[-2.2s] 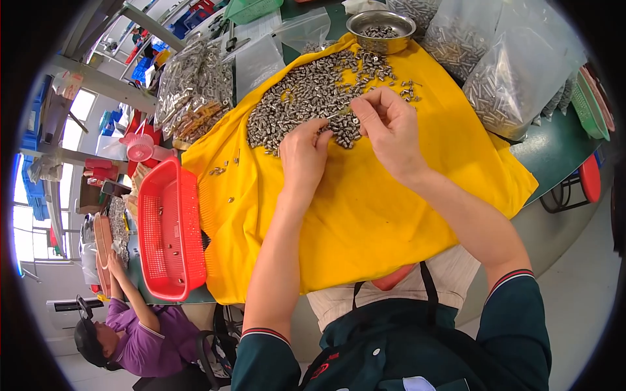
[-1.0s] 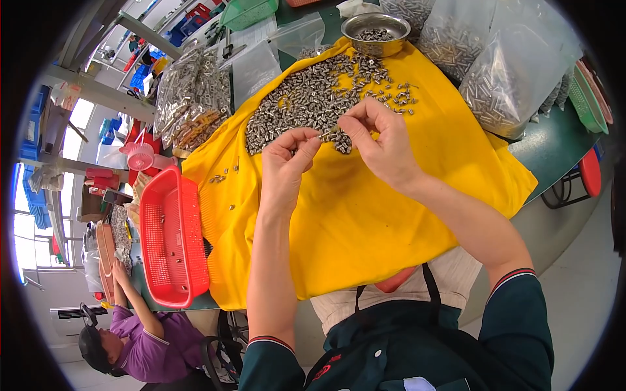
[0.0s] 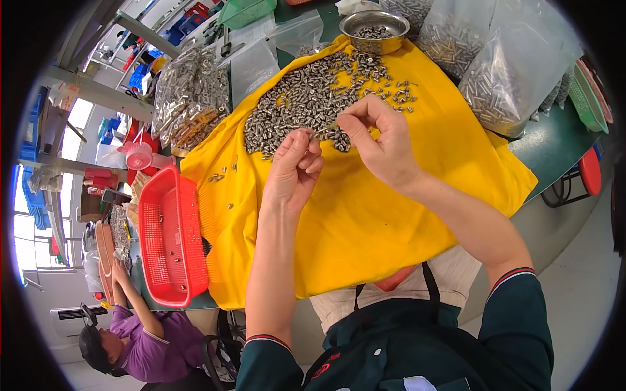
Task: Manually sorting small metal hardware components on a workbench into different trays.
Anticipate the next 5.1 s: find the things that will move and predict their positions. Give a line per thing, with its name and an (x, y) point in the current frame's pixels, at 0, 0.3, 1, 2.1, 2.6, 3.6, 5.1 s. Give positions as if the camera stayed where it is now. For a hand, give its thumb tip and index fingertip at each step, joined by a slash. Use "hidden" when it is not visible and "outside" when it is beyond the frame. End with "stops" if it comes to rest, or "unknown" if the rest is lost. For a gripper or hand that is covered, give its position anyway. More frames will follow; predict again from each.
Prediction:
small pin gauge tool: (331, 126) (329, 131) (331, 130) (329, 133) (340, 114) (359, 97) (333, 126)
handful of small metal parts: (310, 135) (314, 138) (319, 136) (317, 139) (310, 135) (294, 133) (319, 136)
left hand: (294, 133)/(303, 135) (299, 135)/(308, 137) (307, 132)/(315, 134) (302, 134)/(310, 137) (303, 134)/(309, 136) (288, 131)/(293, 134) (307, 135)/(312, 132)
right hand: (338, 120)/(344, 123) (335, 125)/(343, 127) (336, 123)/(342, 127) (334, 127)/(341, 130) (344, 113)/(350, 118) (359, 95)/(363, 106) (339, 119)/(345, 125)

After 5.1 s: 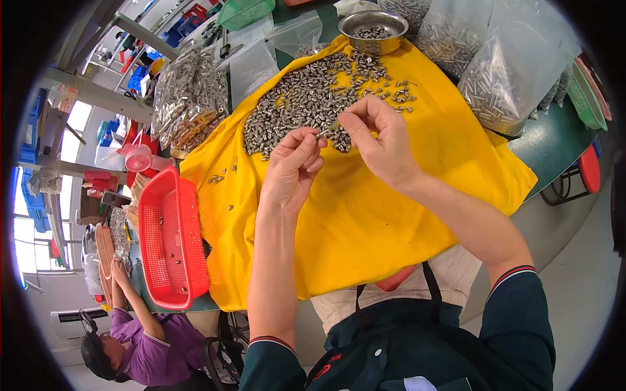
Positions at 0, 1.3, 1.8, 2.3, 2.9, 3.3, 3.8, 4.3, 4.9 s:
small pin gauge tool: (334, 126) (330, 133) (345, 109) (347, 107) (343, 110) (344, 110) (341, 111) (346, 112) (332, 127)
handful of small metal parts: (319, 136) (318, 139) (302, 150) (300, 159) (315, 136) (317, 138) (338, 147) (321, 135) (318, 136)
left hand: (308, 136)/(312, 132) (306, 135)/(311, 137) (294, 133)/(299, 135) (308, 145)/(310, 148) (313, 141)/(309, 139) (310, 140)/(308, 145) (334, 153)/(331, 148) (315, 138)/(321, 138) (308, 138)/(317, 130)
right hand: (340, 119)/(345, 125) (335, 124)/(344, 129) (351, 103)/(356, 112) (353, 99)/(357, 109) (349, 102)/(353, 110) (350, 104)/(354, 112) (348, 104)/(352, 111) (349, 106)/(353, 114) (340, 120)/(346, 125)

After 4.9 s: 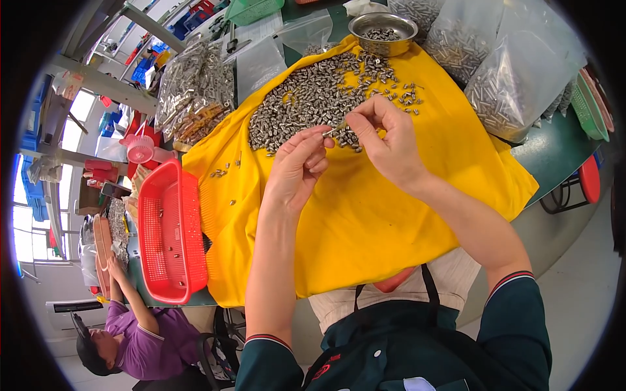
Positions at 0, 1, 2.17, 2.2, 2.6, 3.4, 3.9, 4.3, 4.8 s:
small pin gauge tool: (340, 126) (356, 109) (345, 124) (344, 124) (359, 111) (358, 110) (348, 124) (362, 113) (358, 113)
handful of small metal parts: (326, 134) (325, 130) (332, 133) (330, 133) (310, 147) (331, 133) (286, 169) hidden hidden
left hand: (316, 136)/(324, 128) (315, 130)/(321, 127) (323, 132)/(327, 134) (321, 133)/(327, 134) (310, 126)/(314, 126) (330, 133)/(328, 136) (284, 168)/(288, 171) (223, 185)/(223, 180) (165, 285)/(170, 283)
right hand: (348, 119)/(354, 124) (364, 102)/(367, 109) (351, 120)/(355, 125) (350, 121)/(354, 126) (364, 106)/(366, 114) (363, 105)/(367, 113) (355, 117)/(360, 124) (367, 108)/(370, 115) (361, 107)/(365, 115)

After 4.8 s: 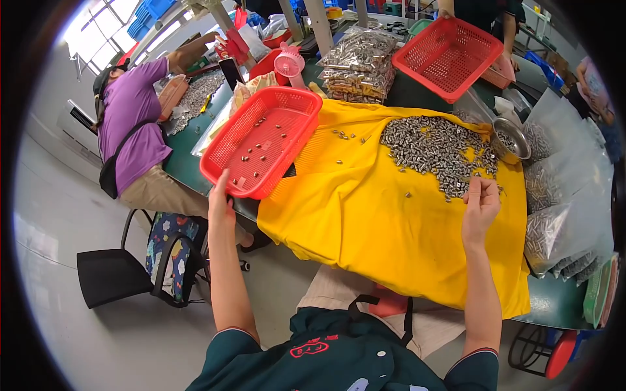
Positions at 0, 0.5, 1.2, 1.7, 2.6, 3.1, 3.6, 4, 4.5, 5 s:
red plastic basket: (262, 142) (248, 120) (420, 8) (431, 12) (284, 142) stops
small pin gauge tool: (468, 181) (465, 179) (458, 174) (457, 178) (481, 170) (474, 177) (462, 180) (458, 184) (455, 185) (462, 182)
handful of small metal parts: hidden hidden hidden hidden hidden hidden (440, 188) (443, 180) (443, 183) (440, 175)
left hand: (219, 174)/(219, 176) (189, 161)/(192, 137) outside outside (281, 145)/(259, 134) (436, 192)/(436, 188) (432, 190)/(433, 187) (436, 174)/(440, 176) (438, 177)/(442, 179) (435, 168)/(440, 171)
right hand: (472, 179)/(470, 186) (471, 178)/(470, 184) (464, 175)/(465, 183) (464, 178)/(464, 185) (486, 170)/(482, 177) (481, 176)/(478, 183) (468, 178)/(468, 185) (464, 185)/(465, 189) (459, 185)/(462, 188) (468, 183)/(469, 187)

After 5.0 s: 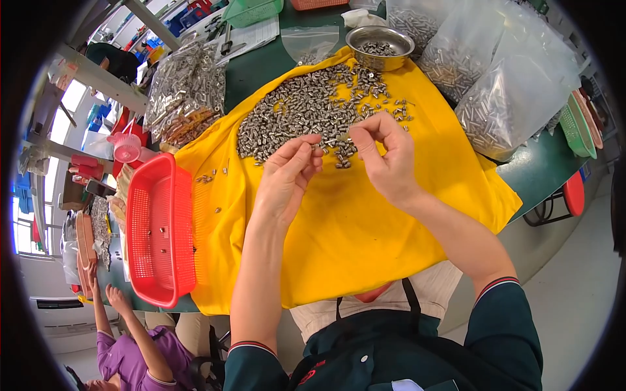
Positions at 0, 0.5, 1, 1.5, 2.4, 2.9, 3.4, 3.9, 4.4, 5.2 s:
small pin gauge tool: (342, 137) (335, 145) (335, 142) (351, 123) (334, 145) (337, 142) (333, 145) (350, 124) (338, 137) (336, 139)
handful of small metal parts: (315, 146) (319, 149) (318, 148) (342, 164) (322, 150) (320, 147) (321, 151) (330, 151) (317, 145) (321, 145)
left hand: (303, 143)/(313, 140) (306, 146)/(315, 146) (303, 146)/(309, 144) (336, 167)/(332, 161) (308, 150)/(315, 147) (306, 144)/(314, 148) (307, 145)/(312, 150) (324, 155)/(321, 151) (306, 143)/(313, 141) (310, 145)/(317, 142)
right hand: (350, 132)/(355, 136) (342, 141)/(347, 143) (345, 135)/(348, 139) (357, 118)/(360, 127) (342, 138)/(346, 141) (344, 139)/(348, 140) (341, 138)/(347, 141) (356, 117)/(359, 126) (346, 130)/(351, 136) (343, 134)/(347, 137)

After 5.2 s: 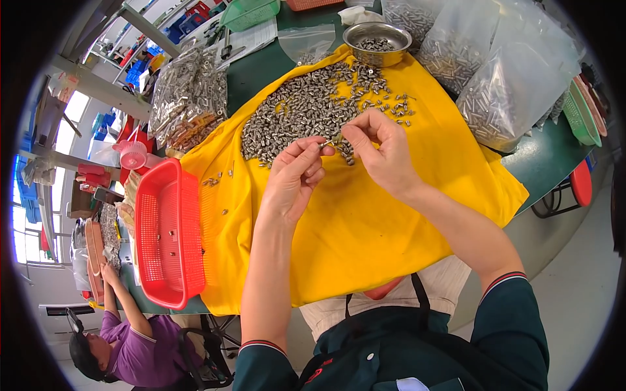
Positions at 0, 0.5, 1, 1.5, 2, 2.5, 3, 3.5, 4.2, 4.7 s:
small pin gauge tool: (336, 138) (356, 118) (353, 117) (337, 139) (336, 144) (353, 122) (337, 139) (335, 142) (347, 124) (335, 139)
handful of small metal parts: (322, 145) (232, 147) (323, 145) (322, 148) (322, 153) (316, 150) stops
left hand: (311, 145)/(318, 141) (235, 147)/(232, 148) (321, 148)/(318, 143) (311, 149)/(317, 145) (312, 152)/(317, 147) (309, 150)/(314, 146) (307, 145)/(314, 146) (310, 146)/(312, 148) (316, 149)/(310, 146) (310, 149)/(317, 143)
right hand: (342, 132)/(347, 135) (362, 111)/(364, 120) (357, 111)/(361, 121) (344, 131)/(348, 135) (341, 135)/(347, 138) (356, 119)/(360, 126) (343, 133)/(350, 137) (340, 138)/(346, 141) (352, 116)/(355, 127) (342, 132)/(347, 138)

